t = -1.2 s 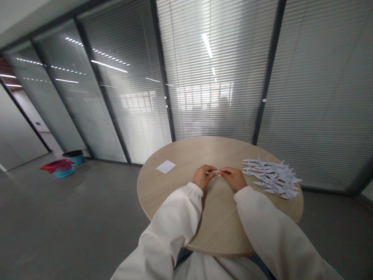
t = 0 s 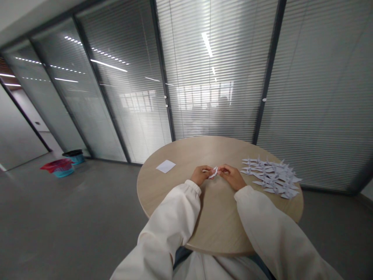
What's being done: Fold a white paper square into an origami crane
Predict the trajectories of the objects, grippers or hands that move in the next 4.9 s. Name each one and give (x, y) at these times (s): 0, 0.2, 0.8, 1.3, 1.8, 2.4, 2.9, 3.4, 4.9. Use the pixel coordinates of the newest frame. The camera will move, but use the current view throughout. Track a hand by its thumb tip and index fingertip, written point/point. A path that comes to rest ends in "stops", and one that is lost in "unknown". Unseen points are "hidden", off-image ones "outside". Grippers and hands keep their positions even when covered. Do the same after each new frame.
white origami paper crane: (214, 173) (214, 173) (214, 174) (214, 176) (214, 178) (212, 175) (214, 174) (218, 169) (221, 169)

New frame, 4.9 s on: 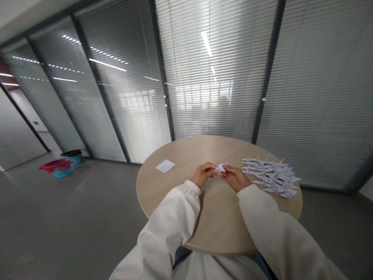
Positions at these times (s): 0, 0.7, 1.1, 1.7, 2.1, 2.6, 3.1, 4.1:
white origami paper crane: (221, 168) (222, 168) (223, 167) (215, 164) (222, 167) (247, 175) stops
left hand: (218, 171)/(218, 172) (219, 171)/(218, 173) (218, 171)/(216, 173) (213, 166)/(212, 170) (212, 166)/(213, 169) stops
right hand: (224, 166)/(223, 168) (227, 164)/(226, 166) (228, 164)/(228, 165) (225, 165)/(224, 165) (229, 168)/(229, 170) (253, 174)/(252, 177) (241, 166)/(244, 162) unknown

